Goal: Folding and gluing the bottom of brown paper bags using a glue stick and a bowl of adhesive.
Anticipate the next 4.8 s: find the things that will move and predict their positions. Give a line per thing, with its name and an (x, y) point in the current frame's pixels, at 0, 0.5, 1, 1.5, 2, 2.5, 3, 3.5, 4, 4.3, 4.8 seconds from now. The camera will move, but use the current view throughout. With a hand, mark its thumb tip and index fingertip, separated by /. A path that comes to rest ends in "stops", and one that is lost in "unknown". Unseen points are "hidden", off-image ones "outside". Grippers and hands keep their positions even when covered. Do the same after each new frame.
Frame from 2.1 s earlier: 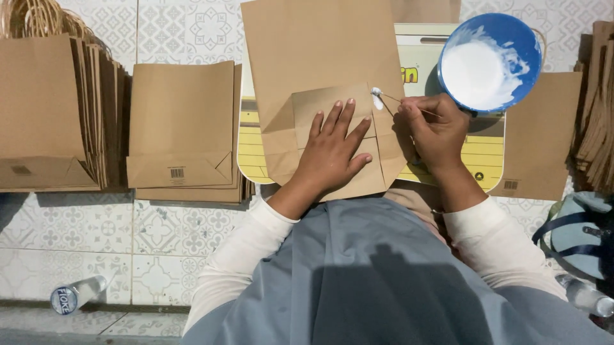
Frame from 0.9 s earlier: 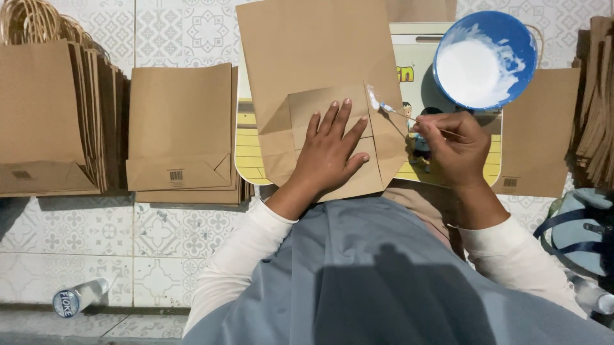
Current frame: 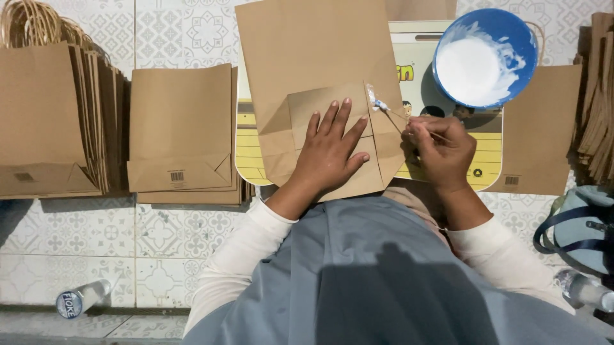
thin wooden glue applicator stick: (413, 123) (423, 115) (428, 114) (419, 115) (410, 96) (436, 117) (420, 104) (415, 103) (426, 112) (408, 119) (443, 118)
left hand: (368, 156)/(364, 119) (367, 157)/(362, 119) (359, 104)/(355, 78) (351, 98)/(352, 81) stops
right hand: (412, 125)/(419, 130) (431, 117)/(441, 121) (445, 114)/(454, 116) (431, 111)/(440, 114) (420, 95)/(430, 98) (449, 115)/(457, 120) (426, 103)/(435, 107) (419, 100)/(429, 103) (430, 109)/(440, 116) (411, 115)/(421, 120) (452, 116)/(463, 124)

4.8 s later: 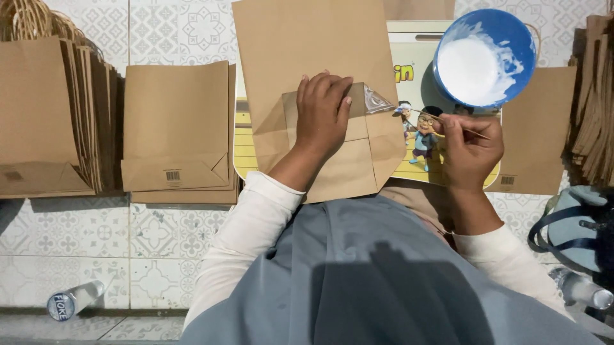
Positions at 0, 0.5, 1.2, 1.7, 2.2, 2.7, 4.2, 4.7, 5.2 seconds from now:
thin wooden glue applicator stick: (441, 120) (418, 114) (417, 95) (393, 95) (359, 108) (313, 131) (299, 128) (283, 144) (292, 127)
left hand: (348, 99)/(350, 82) (347, 99)/(350, 83) (340, 98)/(341, 73) (264, 133)/(258, 118) (263, 128)/(262, 120) (260, 133)/(264, 123) (256, 138)/(267, 124) stops
right hand: (450, 118)/(462, 126) (423, 112)/(434, 117) (422, 91)/(435, 99) (401, 94)/(419, 98) (365, 107)/(380, 110) (310, 133)/(319, 133) (295, 131)/(300, 134) (277, 147)/(284, 147) (288, 129)/(295, 130)

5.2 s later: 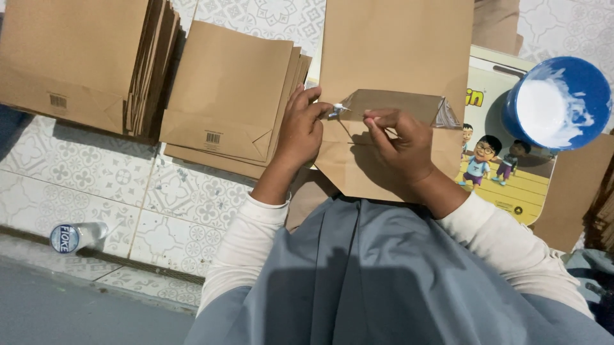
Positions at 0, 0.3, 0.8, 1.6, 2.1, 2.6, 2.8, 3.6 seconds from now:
thin wooden glue applicator stick: (370, 118) (385, 109) (375, 126) (353, 132) (369, 117) (468, 96) (516, 108) (576, 127)
left hand: (315, 121)/(331, 110) (316, 121)/(331, 110) (315, 121)/(331, 107) (315, 125)/(323, 90) (315, 125)/(324, 89) (312, 127)/(327, 91) stops
right hand: (368, 118)/(375, 121) (382, 111)/(389, 116) (375, 126)/(381, 130) (346, 132)/(353, 135) (365, 116)/(371, 120) (474, 100)/(491, 110) (525, 114)/(544, 125) outside

